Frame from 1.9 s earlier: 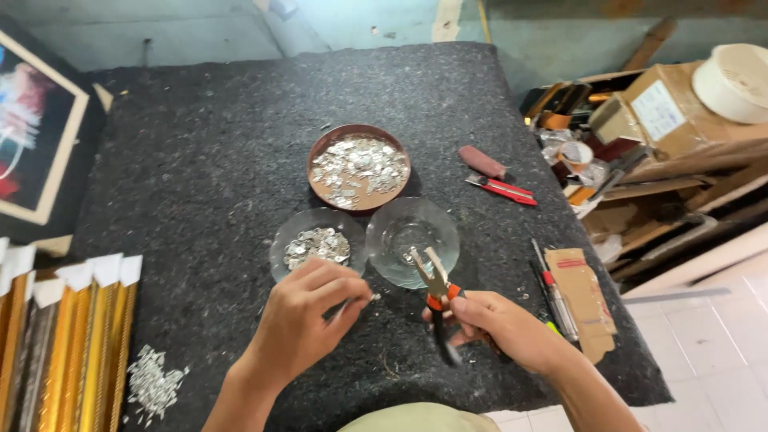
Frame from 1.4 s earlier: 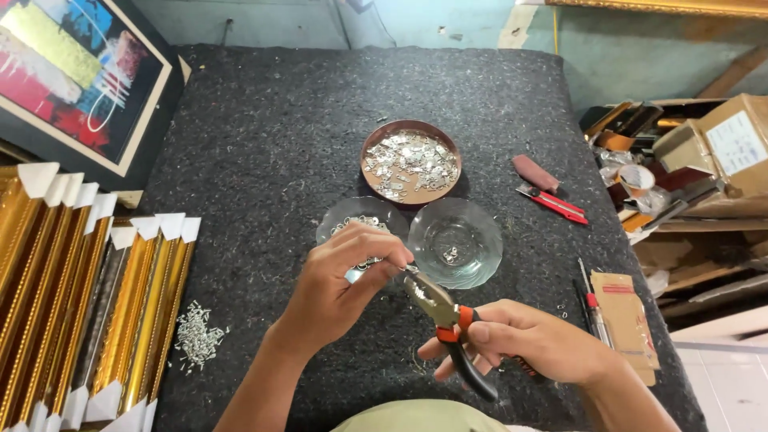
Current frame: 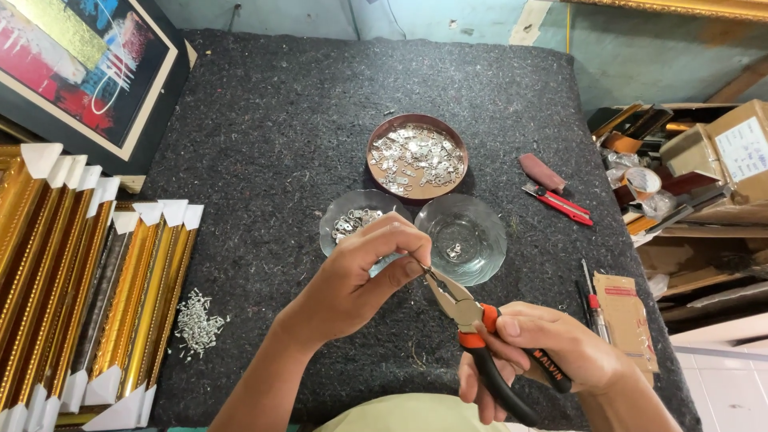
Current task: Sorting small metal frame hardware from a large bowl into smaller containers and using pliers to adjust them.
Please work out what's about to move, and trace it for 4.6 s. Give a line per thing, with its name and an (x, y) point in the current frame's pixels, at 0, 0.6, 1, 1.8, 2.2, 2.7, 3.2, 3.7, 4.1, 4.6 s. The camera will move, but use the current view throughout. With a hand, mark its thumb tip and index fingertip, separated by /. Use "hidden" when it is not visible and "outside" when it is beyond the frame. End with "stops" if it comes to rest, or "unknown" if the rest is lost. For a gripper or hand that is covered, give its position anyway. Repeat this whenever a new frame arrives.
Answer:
orange and black pliers: (473, 323) (472, 320) (471, 321) (470, 328) (474, 328) (472, 321) (463, 316) (526, 256) (535, 252) (535, 252)
small metal frame hanger: (426, 269) (424, 262) (426, 265) (424, 273) (424, 270) (423, 264) (415, 248) (421, 248) (460, 255) (478, 280)
left hand: (419, 264)/(426, 273) (419, 258)/(425, 268) (418, 261)/(425, 269) (419, 270)/(428, 270) (419, 265)/(428, 269) (412, 260)/(425, 267) (404, 244)/(414, 247) (420, 253)/(403, 245) (457, 258)/(435, 249) (476, 282)/(478, 282)
right hand: (501, 323)/(523, 364) (492, 326)/(475, 391) (495, 330)/(471, 380) (493, 335)/(493, 391) (491, 334)/(521, 367) (490, 328)/(519, 364) (486, 330)/(450, 348) (521, 279)/(532, 282) (490, 267)/(482, 259) (483, 282)/(479, 288)

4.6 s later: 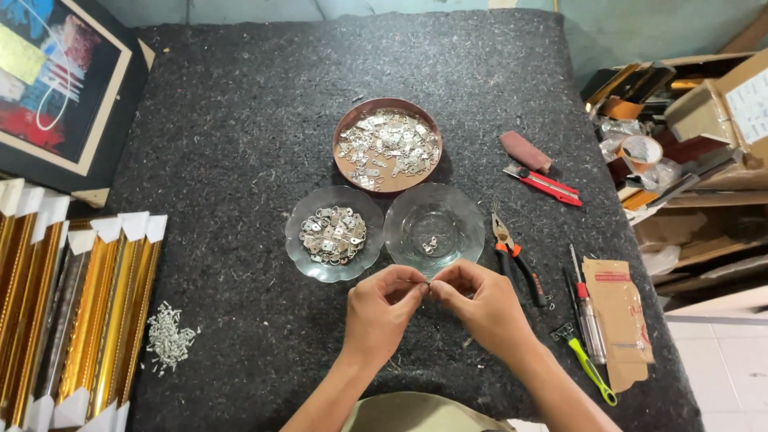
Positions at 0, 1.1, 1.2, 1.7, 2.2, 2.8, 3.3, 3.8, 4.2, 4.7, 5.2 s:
small metal frame hanger: hidden hidden hidden hidden hidden hidden (343, 139) (340, 137) (329, 114) (346, 177) (365, 276)
left hand: (425, 287)/(427, 287) (360, 263)/(363, 252) (359, 251)/(363, 240) (351, 195)/(356, 187) (354, 161)/(359, 157) (351, 137)/(353, 139) (338, 141)/(338, 143) (334, 137)/(336, 140) (333, 124)/(328, 119) (342, 190)/(337, 187) (365, 289)/(358, 291)
right hand: (435, 286)/(432, 292) (479, 219)/(470, 219) (471, 218)/(463, 218) (405, 164)/(393, 160) (394, 156)/(382, 147) (379, 129)/(370, 123) (368, 135)/(366, 122) (367, 135)/(365, 127) (363, 138)/(370, 129) (401, 201)/(412, 180) (432, 258)/(444, 219)

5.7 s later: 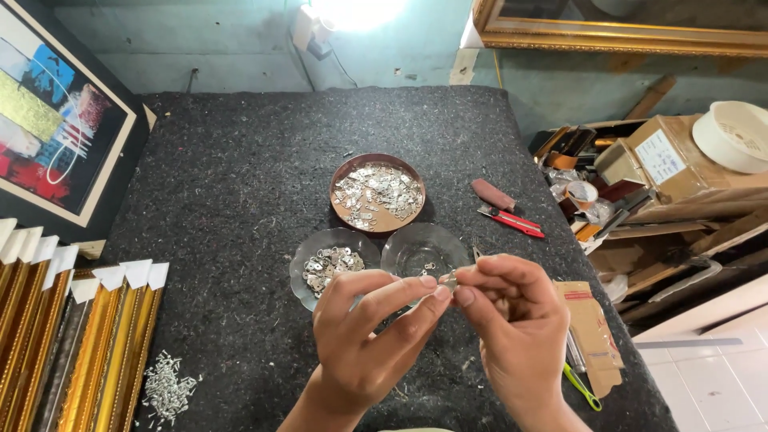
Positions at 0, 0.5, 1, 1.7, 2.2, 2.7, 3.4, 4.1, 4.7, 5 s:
left hand: (444, 291)/(445, 294) (437, 301)/(434, 305) (438, 293)/(439, 290) (439, 291)/(436, 289) (441, 290)/(438, 283) (451, 293)/(440, 276) (454, 293)/(440, 266) (446, 294)/(444, 286) (429, 292)/(434, 287) (431, 295)/(436, 292)
right hand: (458, 295)/(481, 265) (472, 278)/(468, 261) (458, 274)/(473, 255) (453, 290)/(475, 269) (452, 290)/(468, 269) (452, 293)/(478, 275) (456, 297)/(482, 285) (450, 301)/(462, 279) (449, 299)/(448, 289) (454, 300)/(454, 294)

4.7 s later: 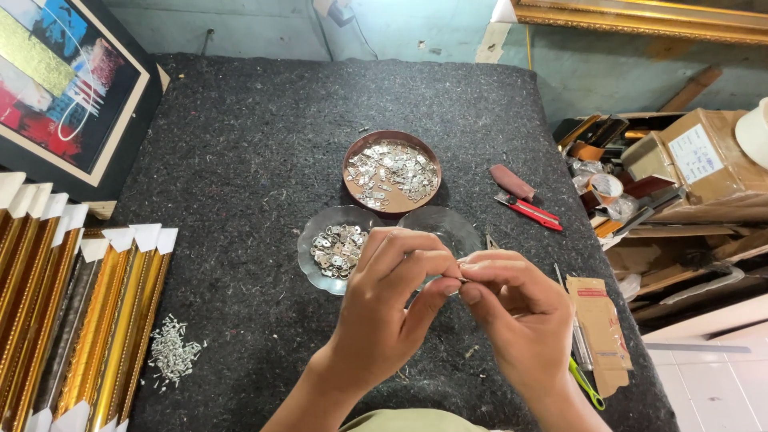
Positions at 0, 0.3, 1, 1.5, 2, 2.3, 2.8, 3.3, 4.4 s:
orange and black pliers: (492, 245) (492, 245) (492, 245) (492, 245) (492, 245) (492, 245) (492, 245) (510, 262) (481, 252)
small metal frame hanger: (463, 280) (467, 281) (471, 277) (472, 273) (467, 278) (464, 271) (444, 256) (422, 275) (395, 246)
left hand: (452, 281)/(456, 275) (454, 284)/(458, 281) (457, 277)/(457, 283) (465, 275)/(466, 270) (456, 270)/(457, 280) (451, 265)/(457, 277) (435, 260)/(439, 263) (424, 280)/(422, 271) (379, 249)/(390, 241)
right hand: (467, 288)/(468, 278) (474, 291)/(475, 284) (475, 286)/(482, 274) (476, 286)/(509, 277) (475, 286)/(523, 316) (475, 282)/(534, 306) (477, 261)/(491, 244) (501, 305)/(510, 290) (481, 265)/(455, 277)

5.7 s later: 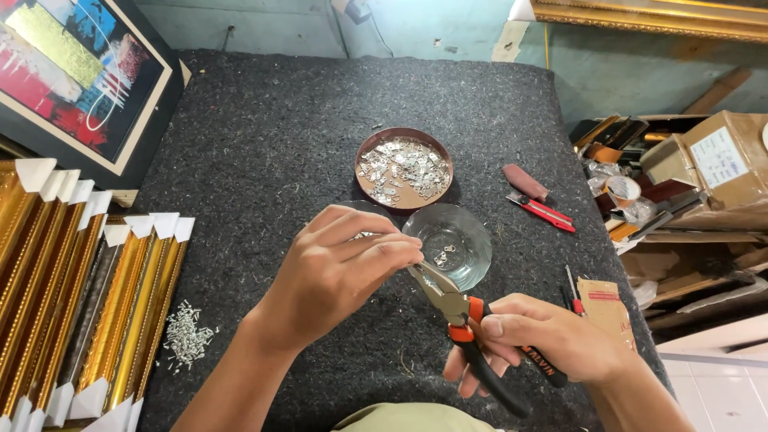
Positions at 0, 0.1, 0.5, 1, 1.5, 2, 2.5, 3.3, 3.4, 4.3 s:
orange and black pliers: (461, 316) (462, 316) (463, 316) (464, 315) (523, 249) stops
small metal frame hanger: (420, 260) (421, 260) (424, 261) (429, 257) (443, 250) (460, 241) (463, 251) hidden hidden hidden
left hand: (412, 254)/(417, 250) (413, 258)/(419, 250) (417, 249)/(417, 248) (420, 253)/(420, 252) (433, 252)/(435, 249) (458, 247)/(454, 242) (454, 257)/(455, 253) (394, 222)/(400, 224) (391, 214)/(397, 217) (382, 167)/(386, 168)
right hand: (483, 325)/(524, 356) (481, 327)/(490, 375) (474, 324)/(519, 359) (488, 331)/(444, 366) (512, 268)/(523, 288) (498, 263)/(498, 257) (467, 252)/(465, 256) (457, 196)/(452, 197) (441, 190)/(434, 188) (398, 172)/(396, 173)

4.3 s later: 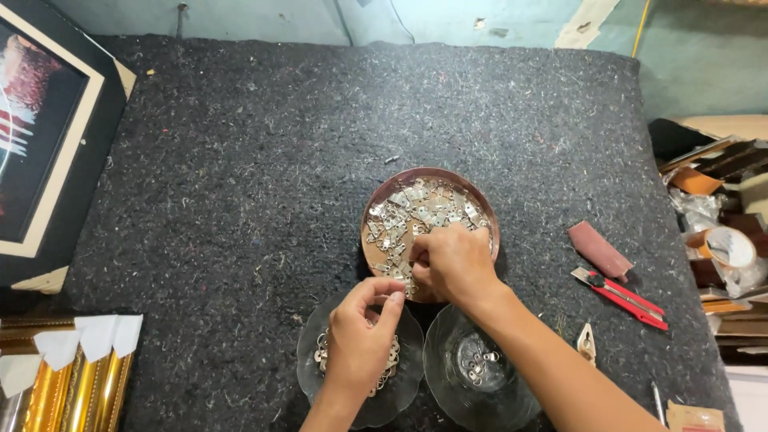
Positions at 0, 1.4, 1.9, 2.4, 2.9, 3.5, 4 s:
small metal frame hanger: hidden hidden (390, 362) outside outside outside outside
left hand: (398, 294)/(406, 290) (349, 296)/(350, 294) (376, 365)/(376, 366) outside unknown
right hand: (421, 262)/(418, 261) (379, 238)/(368, 240) (430, 305)/(422, 300) outside outside outside outside

